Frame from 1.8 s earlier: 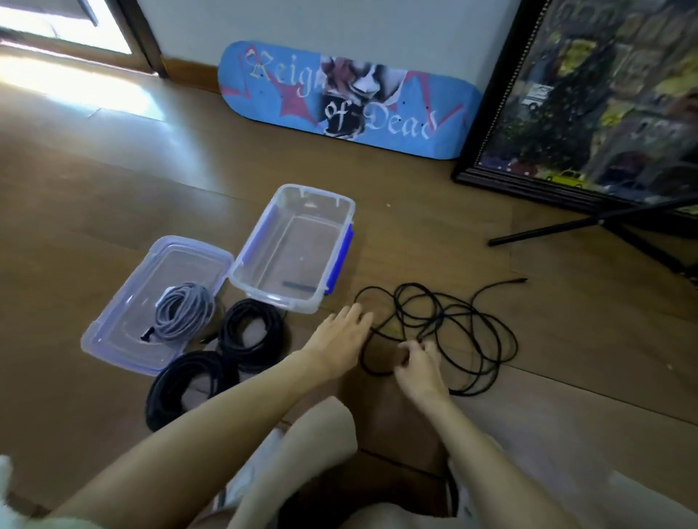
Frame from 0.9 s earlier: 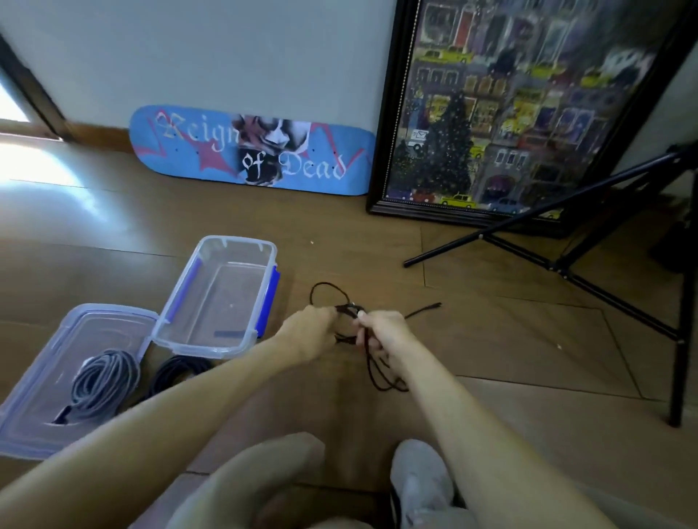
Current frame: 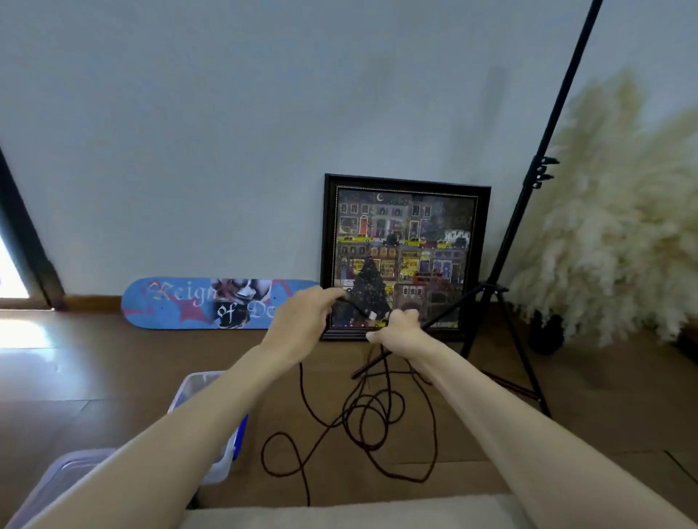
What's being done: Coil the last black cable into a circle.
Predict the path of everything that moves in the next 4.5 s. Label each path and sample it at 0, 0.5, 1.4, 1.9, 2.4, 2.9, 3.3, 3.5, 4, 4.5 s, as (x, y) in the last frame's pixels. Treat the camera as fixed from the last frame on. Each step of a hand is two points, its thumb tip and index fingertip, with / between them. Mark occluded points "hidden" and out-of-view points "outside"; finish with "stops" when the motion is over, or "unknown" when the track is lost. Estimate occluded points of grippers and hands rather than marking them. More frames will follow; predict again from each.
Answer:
thin black cable: (365, 406) (317, 436) (345, 429) (410, 433) (394, 445) (332, 451) (288, 432) (309, 414) (376, 429) (356, 436)
left hand: (320, 301)/(343, 287) (378, 318)/(380, 319) (399, 322)/(407, 316) (421, 362)/(437, 353) (407, 357)/(411, 365) (387, 317)/(384, 325) (388, 304)/(388, 317) (392, 289)/(389, 312) (411, 345)/(421, 343) (413, 363)/(431, 359)
right hand: (365, 329)/(391, 318) (384, 322)/(371, 328) (367, 308)/(339, 301) (419, 286)/(433, 254) (397, 304)/(382, 261) (382, 291)/(377, 333) (361, 348)/(355, 371) (370, 316)/(358, 327) (412, 280)/(408, 265) (413, 278)/(425, 257)

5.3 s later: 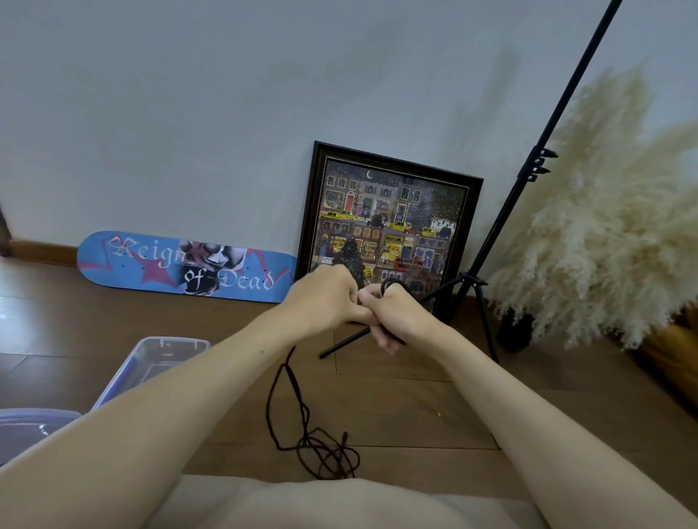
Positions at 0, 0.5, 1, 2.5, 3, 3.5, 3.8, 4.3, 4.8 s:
thin black cable: (303, 420) (297, 401) (323, 402) (320, 390) (333, 414) (330, 404) (334, 402) (331, 386) (338, 393)
left hand: (374, 313)/(345, 315) (373, 298)/(369, 300) (368, 298)/(376, 302) (341, 297)/(337, 303) unknown
right hand: (361, 288)/(353, 315) (322, 338)/(331, 362) (342, 271)/(309, 259) (315, 347)/(314, 369) (304, 323)/(258, 308) (355, 259)/(339, 243) (379, 258)/(393, 228) (346, 296)/(356, 344) (361, 304)/(358, 324)

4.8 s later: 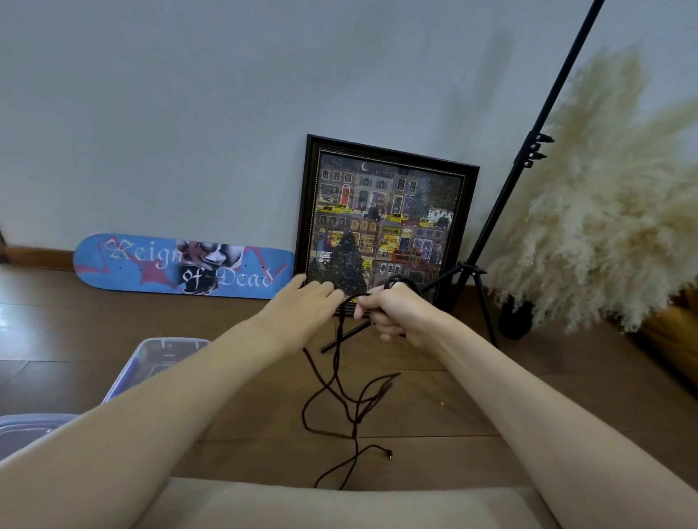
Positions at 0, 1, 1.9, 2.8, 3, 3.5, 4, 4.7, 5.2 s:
thin black cable: (340, 387) (317, 374) (308, 386) (373, 380) (352, 369) (369, 391) (339, 369) (337, 362) (357, 373)
left hand: (303, 313)/(333, 300) (339, 261)/(352, 273) (359, 275)/(362, 284) (394, 333)/(408, 338) (382, 305)/(396, 293) (408, 317)/(418, 314) (369, 291)/(371, 305) (371, 293)/(372, 288) (355, 285)/(375, 277)
right hand: (359, 298)/(358, 318) (343, 326)/(342, 332) (335, 336)/(339, 358) (393, 248)/(359, 232) (401, 247)/(367, 245) (374, 265)/(362, 292) (375, 248)/(378, 272) (398, 239)/(347, 264) (374, 248)/(346, 273)

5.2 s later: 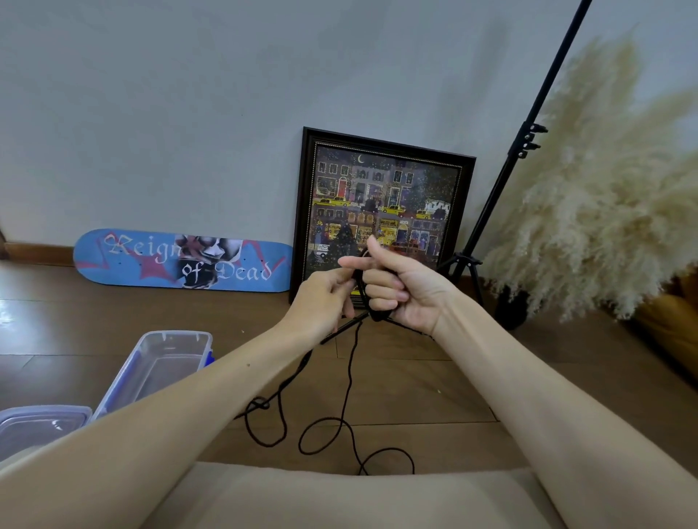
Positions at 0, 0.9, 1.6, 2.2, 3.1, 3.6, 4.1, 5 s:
thin black cable: (351, 360) (363, 342) (339, 346) (329, 340) (370, 341) (370, 346) (387, 328) (368, 311)
left hand: (349, 275)/(369, 267) (372, 345)/(379, 348) (332, 296)/(354, 299) (333, 303)/(334, 317) (372, 305)/(382, 316) (376, 308)/(380, 311) (356, 288)/(368, 290) (321, 281)/(326, 278)
right hand: (366, 239)/(339, 264) (387, 240)/(387, 259) (347, 265)/(346, 329) (343, 298)/(339, 310) (394, 220)/(369, 242) (413, 210)/(362, 235) (390, 226)/(384, 274) (351, 292)/(363, 303)

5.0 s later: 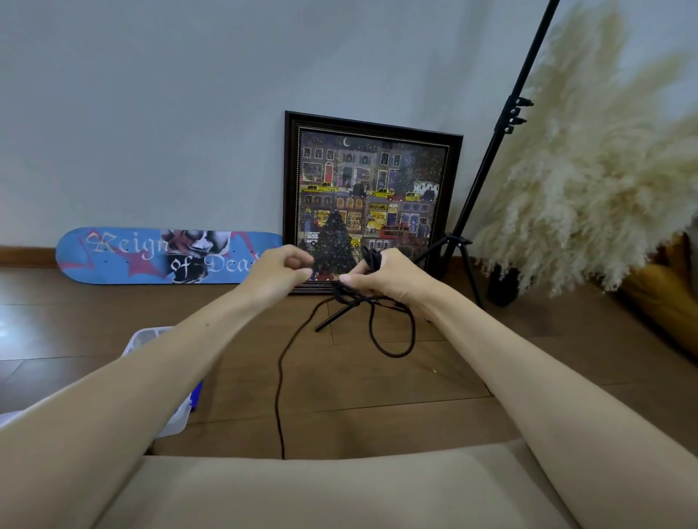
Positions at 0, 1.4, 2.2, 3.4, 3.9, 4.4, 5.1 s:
thin black cable: (358, 297) (350, 289) (358, 288) (312, 316) (286, 336) (340, 294) (357, 287)
left hand: (309, 269)/(314, 265) (343, 264)/(353, 254) (348, 263)/(351, 299) (268, 289)/(286, 252) (324, 268)/(345, 262) (333, 290)/(344, 287) (294, 262)/(316, 260)
right hand: (340, 279)/(353, 288) (360, 242)/(367, 262) (375, 239)/(374, 255) (355, 261)/(351, 281) (360, 254)/(347, 269) (347, 229)/(331, 264) (367, 225)/(355, 266)

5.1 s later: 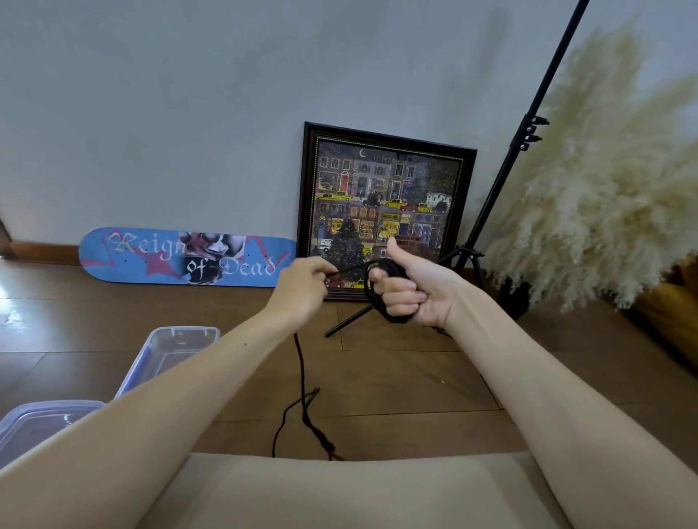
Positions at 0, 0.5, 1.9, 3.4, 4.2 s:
thin black cable: (376, 294) (365, 298) (389, 288) (372, 284) (387, 281)
left hand: (317, 268)/(336, 267) (303, 245)/(324, 248) (382, 305)/(386, 312) (360, 283)/(359, 297) (378, 310)/(376, 326)
right hand: (389, 236)/(377, 274) (362, 250)/(370, 298) (389, 229)/(368, 247) (394, 218)/(353, 230) (407, 224)/(374, 238)

